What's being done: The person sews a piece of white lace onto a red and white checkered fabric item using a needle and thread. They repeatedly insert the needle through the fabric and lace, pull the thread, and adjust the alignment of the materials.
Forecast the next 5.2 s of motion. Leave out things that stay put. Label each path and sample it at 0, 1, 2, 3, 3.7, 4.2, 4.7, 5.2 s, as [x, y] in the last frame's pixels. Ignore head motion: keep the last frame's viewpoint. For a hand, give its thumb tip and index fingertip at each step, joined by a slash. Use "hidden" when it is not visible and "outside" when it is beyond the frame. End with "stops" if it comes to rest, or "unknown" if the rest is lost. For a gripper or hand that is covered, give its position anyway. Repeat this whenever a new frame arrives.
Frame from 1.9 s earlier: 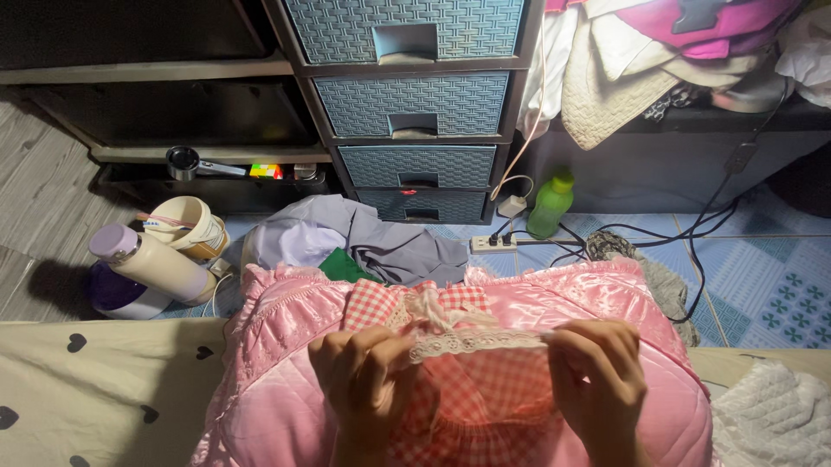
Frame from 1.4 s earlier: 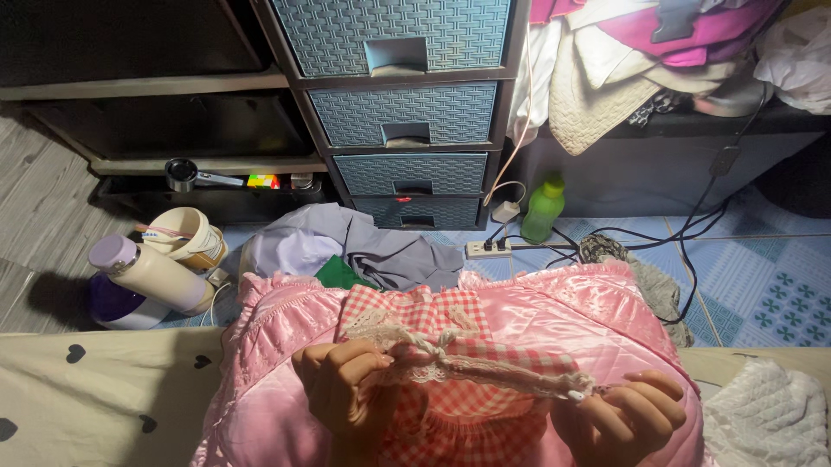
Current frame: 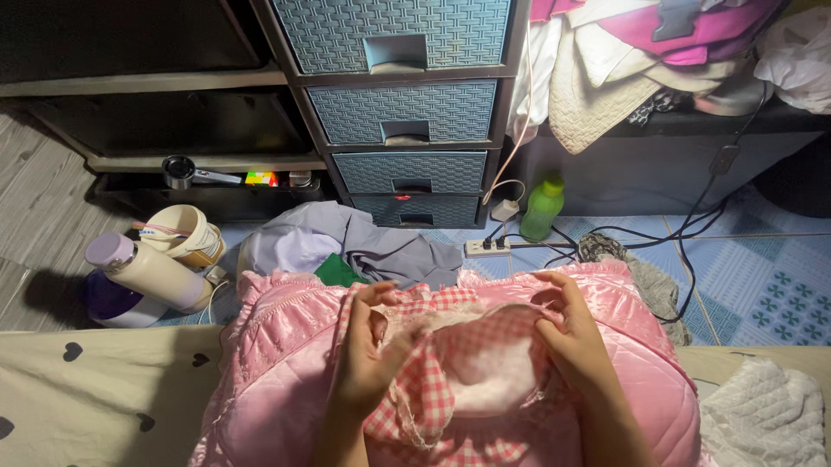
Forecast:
red and white checkered garment with lace trim: [454, 371] [435, 372] [434, 370] [440, 368] [452, 374] stops
left hand: [415, 337]/[391, 293] [440, 409]/[477, 328] [519, 453]/[513, 401] [511, 466]/[518, 456] [459, 351]/[463, 314] [448, 350]/[449, 316] [453, 367]/[461, 336] [452, 383]/[461, 365]
right hand: [538, 322]/[533, 274] [501, 375]/[502, 367] [549, 332]/[550, 339] [609, 298]/[617, 301] [537, 330]/[552, 281] [493, 371]/[493, 360] [504, 396]/[502, 387] [516, 396]/[509, 383]

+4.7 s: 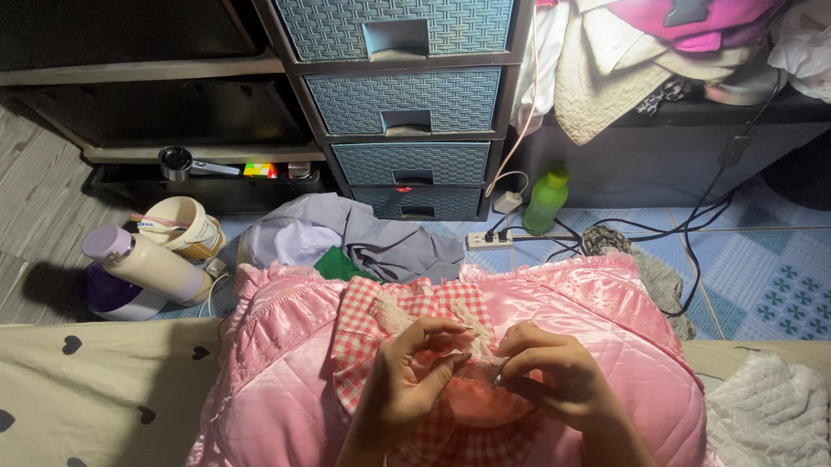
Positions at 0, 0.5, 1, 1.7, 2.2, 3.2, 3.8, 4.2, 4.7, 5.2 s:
left hand: [454, 361]/[462, 330] [454, 378]/[463, 359] [471, 379]/[465, 358] [442, 381]/[451, 351] [424, 392]/[425, 358] [385, 381]/[405, 358] [348, 359]/[361, 342] [356, 352]/[372, 321] [428, 409]/[426, 395] [421, 382]/[401, 356]
right hand: [506, 391]/[505, 381] [519, 390]/[512, 378] [512, 391]/[510, 381] [498, 391]/[503, 384] [506, 391]/[513, 381] [539, 358]/[538, 347] [522, 366]/[530, 356] [516, 368]/[522, 358] [515, 373]/[524, 363] [517, 375]/[524, 362]

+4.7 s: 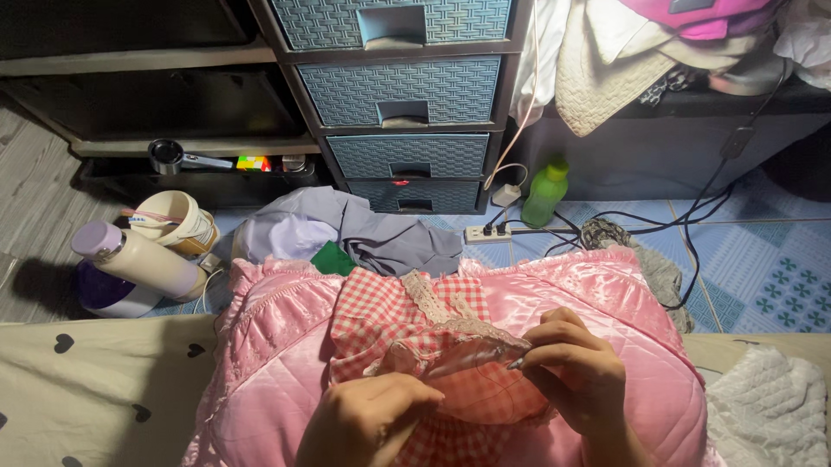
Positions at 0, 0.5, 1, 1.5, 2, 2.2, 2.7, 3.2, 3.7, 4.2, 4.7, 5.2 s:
left hand: [428, 406]/[426, 392] [420, 379]/[401, 352] [409, 372]/[396, 374] [378, 412]/[372, 398] [420, 383]/[383, 384] [409, 363]/[390, 369] [406, 359]/[379, 365] [405, 347]/[384, 335] [367, 380]/[361, 382] outside/[469, 460] [511, 413]/[501, 392] [475, 404]/[470, 368]
right hand: [516, 369]/[525, 360] [518, 371]/[525, 359] [517, 375]/[528, 366] [526, 363]/[529, 353] [526, 364]/[529, 354] [526, 365]/[527, 353] [527, 363]/[530, 351] [527, 364]/[530, 352] [533, 349]/[530, 339] [526, 341]/[525, 334] [529, 367]/[528, 355] [527, 402]/[529, 386]

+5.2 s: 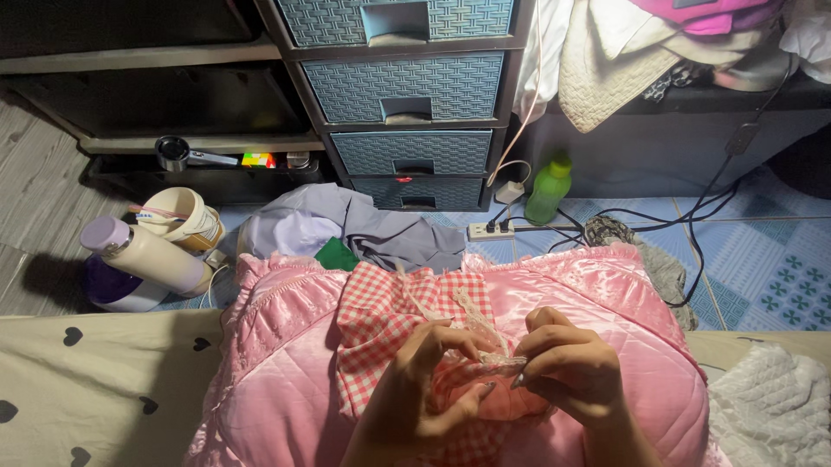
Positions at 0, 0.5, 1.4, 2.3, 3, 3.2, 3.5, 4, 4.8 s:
left hand: [476, 394]/[470, 358] [451, 371]/[458, 352] [471, 373]/[464, 347] [445, 375]/[458, 355] [468, 380]/[461, 354] [465, 380]/[462, 355] [472, 374]/[462, 357] [446, 373]/[455, 348] [457, 384]/[453, 368]
right hand: [527, 393]/[529, 377] [525, 389]/[529, 375] [522, 377]/[526, 367] [519, 374]/[522, 366] [524, 373]/[524, 363] [522, 372]/[524, 362] [521, 374]/[523, 365] stops

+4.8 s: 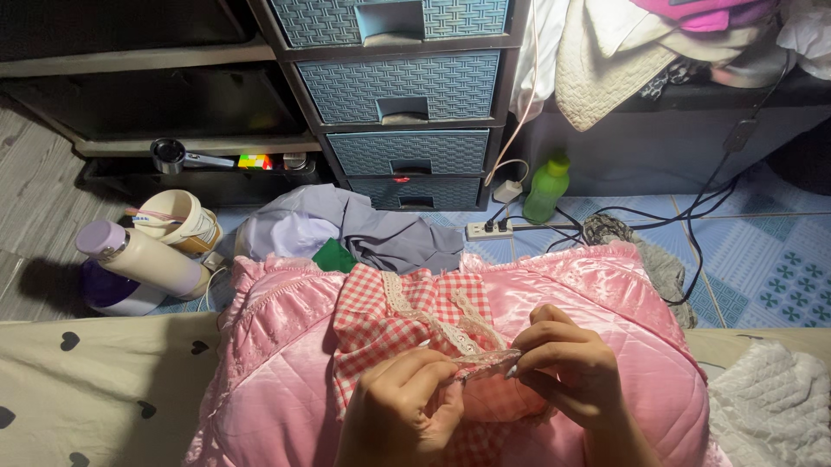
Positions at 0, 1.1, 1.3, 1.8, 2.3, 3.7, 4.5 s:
left hand: [455, 385]/[451, 369] [471, 379]/[473, 355] [466, 388]/[473, 358] [457, 380]/[466, 352] [467, 379]/[467, 368] [451, 366]/[448, 323] [456, 373]/[454, 337]
right hand: [518, 379]/[520, 372] [518, 380]/[520, 370] [518, 379]/[520, 369] [518, 380]/[523, 371] [518, 378]/[518, 370] [511, 385]/[499, 360] [503, 373]/[503, 356]

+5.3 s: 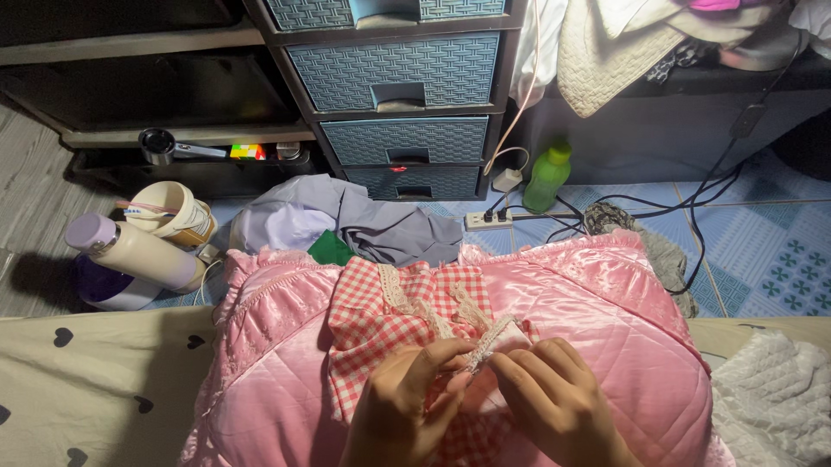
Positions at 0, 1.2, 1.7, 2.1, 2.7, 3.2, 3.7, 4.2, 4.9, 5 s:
left hand: [465, 380]/[464, 346] [456, 392]/[455, 333] [449, 391]/[452, 334] [455, 382]/[448, 329] [464, 383]/[458, 347] [463, 385]/[453, 345] [454, 394]/[453, 343] [457, 377]/[445, 331] [451, 384]/[440, 344] [451, 381]/[440, 344]
right hand: [507, 386]/[497, 355] [501, 369]/[503, 362] [502, 368]/[502, 363] [501, 368]/[503, 356] [499, 389]/[491, 358] [495, 370]/[495, 357] [501, 368]/[499, 358] [496, 366]/[497, 357] [501, 365]/[500, 348] [508, 374]/[498, 352]

